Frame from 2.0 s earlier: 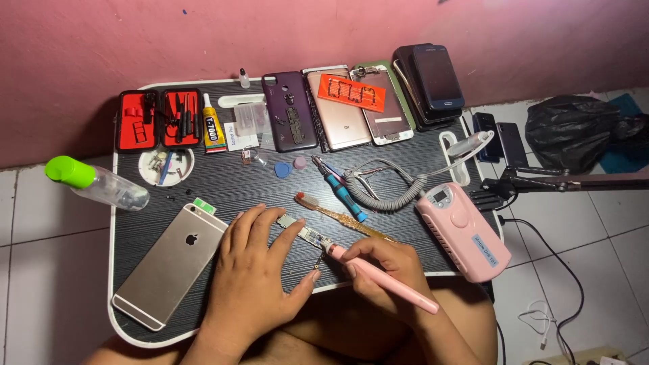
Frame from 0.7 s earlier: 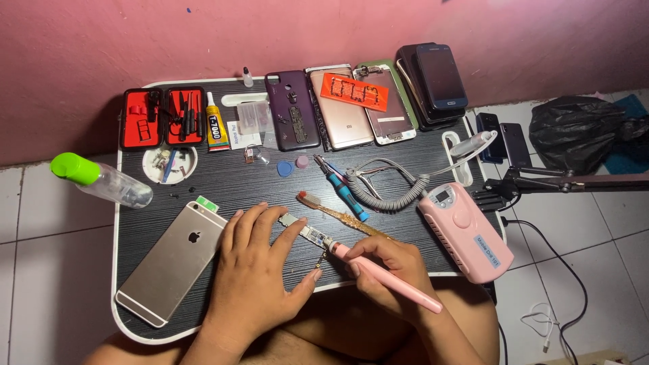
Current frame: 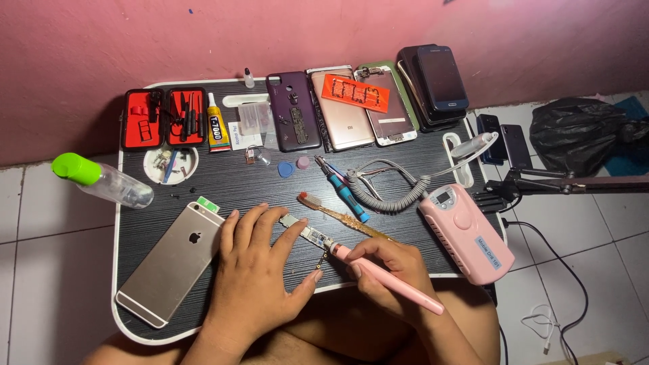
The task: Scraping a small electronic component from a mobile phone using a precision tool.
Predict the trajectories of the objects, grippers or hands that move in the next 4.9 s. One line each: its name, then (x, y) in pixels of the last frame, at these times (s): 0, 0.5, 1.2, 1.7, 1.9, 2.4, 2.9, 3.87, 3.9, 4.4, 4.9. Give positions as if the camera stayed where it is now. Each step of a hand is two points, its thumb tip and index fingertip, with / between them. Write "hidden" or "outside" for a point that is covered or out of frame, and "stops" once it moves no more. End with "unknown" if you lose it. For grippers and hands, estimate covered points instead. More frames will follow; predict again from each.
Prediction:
pink precision knife: (388, 279) (389, 282) (371, 286) (371, 286) (371, 287) (377, 289) (379, 279) stops
small phone circuit board: (309, 234) (309, 236) (312, 239) (316, 237) (316, 238) (320, 238) (308, 248) stops
left hand: (318, 274)/(303, 222) (322, 265)/(293, 228) (312, 245)/(312, 232) (314, 243)/(315, 232) (314, 244)/(315, 233) (317, 245)/(317, 236) (321, 249)/(318, 239) (321, 249)/(319, 238) (321, 249)/(318, 236) (321, 248)/(314, 241) (321, 248)/(313, 242)
right hand: (355, 267)/(352, 261) (363, 258)/(354, 241) (339, 258)/(337, 250) (338, 257)/(338, 251) (338, 257)/(339, 251) (345, 259)/(345, 250) (346, 258)/(355, 256) stops

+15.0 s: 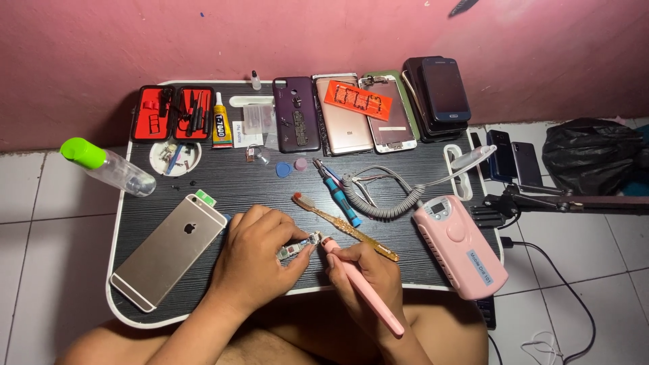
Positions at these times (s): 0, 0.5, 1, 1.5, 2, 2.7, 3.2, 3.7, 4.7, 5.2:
pink precision knife: (362, 286) (381, 292) (372, 288) (372, 291) (371, 291) (370, 292) (371, 293) stops
small phone circuit board: (297, 247) (311, 243) (304, 241) stops
left hand: (309, 250)/(303, 241) (304, 250)/(310, 240) (301, 250)/(309, 238) (302, 246)/(310, 224) (303, 248)/(313, 233) stops
right hand: (332, 262)/(337, 261) (349, 274)/(342, 267) (341, 278)/(344, 261) (342, 279)/(345, 265) (338, 278)/(342, 266) (339, 281)/(343, 268) (339, 279)/(345, 267) (341, 279)/(340, 270) (341, 283)/(339, 281) (342, 279)/(339, 275)

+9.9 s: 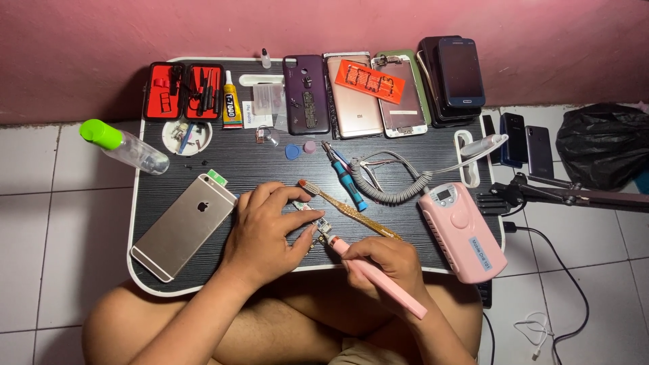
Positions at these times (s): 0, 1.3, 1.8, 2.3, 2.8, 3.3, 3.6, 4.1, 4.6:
left hand: (314, 229)/(323, 217) (313, 227)/(318, 213) (312, 227)/(318, 214) (312, 226)/(318, 214) (313, 227)/(319, 214) (313, 228)/(319, 215) (313, 228)/(319, 215) (299, 231)/(320, 215) (307, 226)/(319, 214)
right hand: (347, 263)/(347, 260) (345, 248)/(345, 246) (345, 248)/(347, 247) (349, 251)/(350, 248) (347, 249)/(349, 248) (347, 250)/(349, 249) (345, 251)/(346, 248) (352, 259)/(348, 255) (347, 260)/(348, 259)

